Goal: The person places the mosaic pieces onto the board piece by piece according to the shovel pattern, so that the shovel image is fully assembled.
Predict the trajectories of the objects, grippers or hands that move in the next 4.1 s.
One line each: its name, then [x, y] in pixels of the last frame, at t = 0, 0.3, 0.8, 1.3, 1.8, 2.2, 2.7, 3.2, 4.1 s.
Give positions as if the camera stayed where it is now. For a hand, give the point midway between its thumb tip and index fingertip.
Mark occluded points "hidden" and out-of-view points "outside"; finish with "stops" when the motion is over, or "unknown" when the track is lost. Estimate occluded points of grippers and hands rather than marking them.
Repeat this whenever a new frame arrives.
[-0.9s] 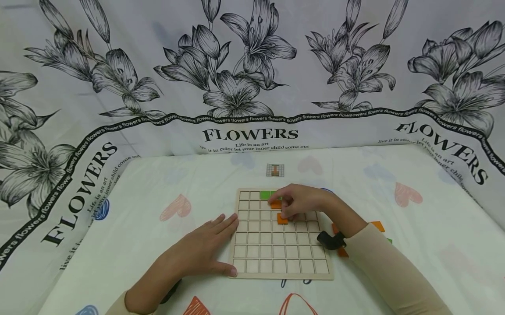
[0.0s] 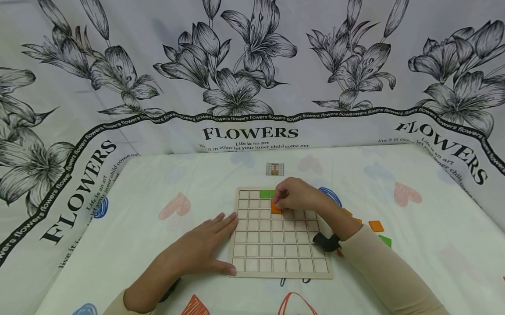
orange square mosaic tile: [348, 213] [348, 213] [348, 213] [348, 213] [347, 213] [346, 213] [344, 214] [349, 215] [339, 218]
right hand: [271, 207] [270, 208] [271, 213] [272, 219] [294, 221] [332, 217] [338, 218] [345, 218] [336, 218]

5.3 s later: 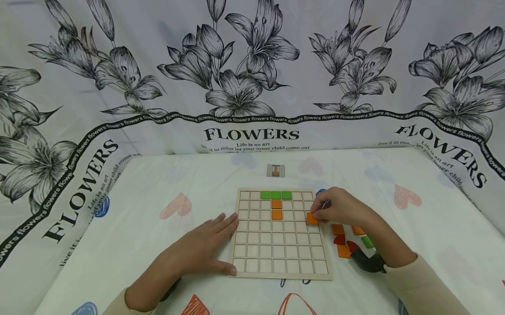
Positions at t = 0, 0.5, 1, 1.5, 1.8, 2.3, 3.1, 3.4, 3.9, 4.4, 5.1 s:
orange square mosaic tile: [312, 219] [299, 219] [283, 219] [277, 218] [277, 223] stops
right hand: [309, 217] [295, 217] [280, 218] [273, 217] [274, 221] [273, 227] [290, 228] [323, 223] [334, 232] [334, 229] [331, 237]

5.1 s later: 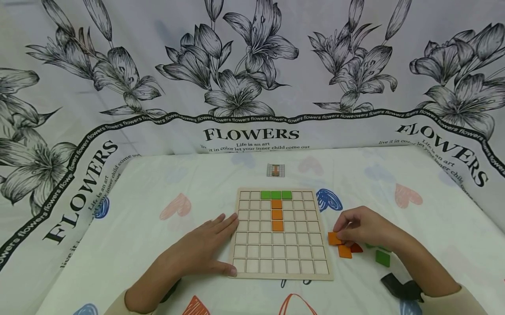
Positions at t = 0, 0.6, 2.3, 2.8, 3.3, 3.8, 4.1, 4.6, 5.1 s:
orange square mosaic tile: [335, 238] [322, 241] [279, 237] [271, 236] [267, 237] stops
right hand: [331, 237] [319, 239] [278, 236] [270, 236] [265, 237] [265, 236] [266, 238] [315, 229] [351, 230]

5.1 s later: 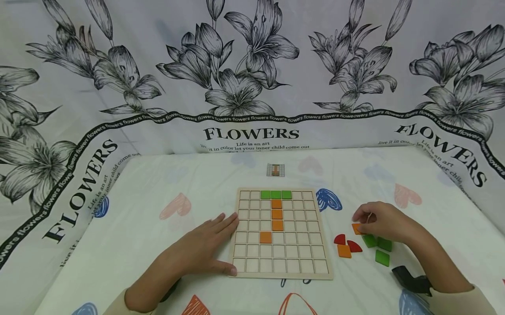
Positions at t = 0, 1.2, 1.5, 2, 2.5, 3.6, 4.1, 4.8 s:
orange square mosaic tile: [357, 228] [359, 228] [354, 227] [344, 224] [336, 225] [308, 233] [297, 237] [286, 237]
right hand: [351, 229] [356, 227] [351, 226] [342, 223] [334, 223] [306, 231] [295, 234] [284, 234]

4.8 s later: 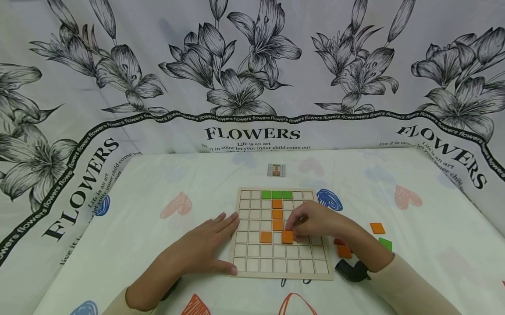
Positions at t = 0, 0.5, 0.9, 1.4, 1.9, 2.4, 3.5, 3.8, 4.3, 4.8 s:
orange square mosaic tile: [377, 228] [377, 228] [377, 228] [377, 228] [377, 228] [377, 228] [374, 231] [368, 231] [360, 230] [352, 234]
right hand: [285, 234] [277, 233] [277, 234] [283, 233] [330, 227] [367, 223] [369, 230] [363, 229] [355, 228] [347, 234]

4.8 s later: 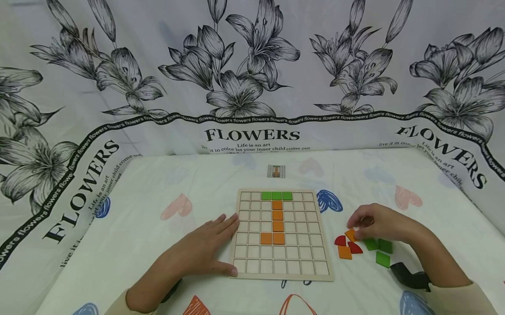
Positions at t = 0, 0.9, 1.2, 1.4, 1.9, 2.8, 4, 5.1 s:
orange square mosaic tile: [352, 234] [346, 234] [338, 233] [332, 232] [319, 233] [295, 240] [290, 239] [291, 238]
right hand: [347, 235] [343, 233] [336, 231] [330, 231] [316, 231] [295, 235] [286, 241] [357, 242]

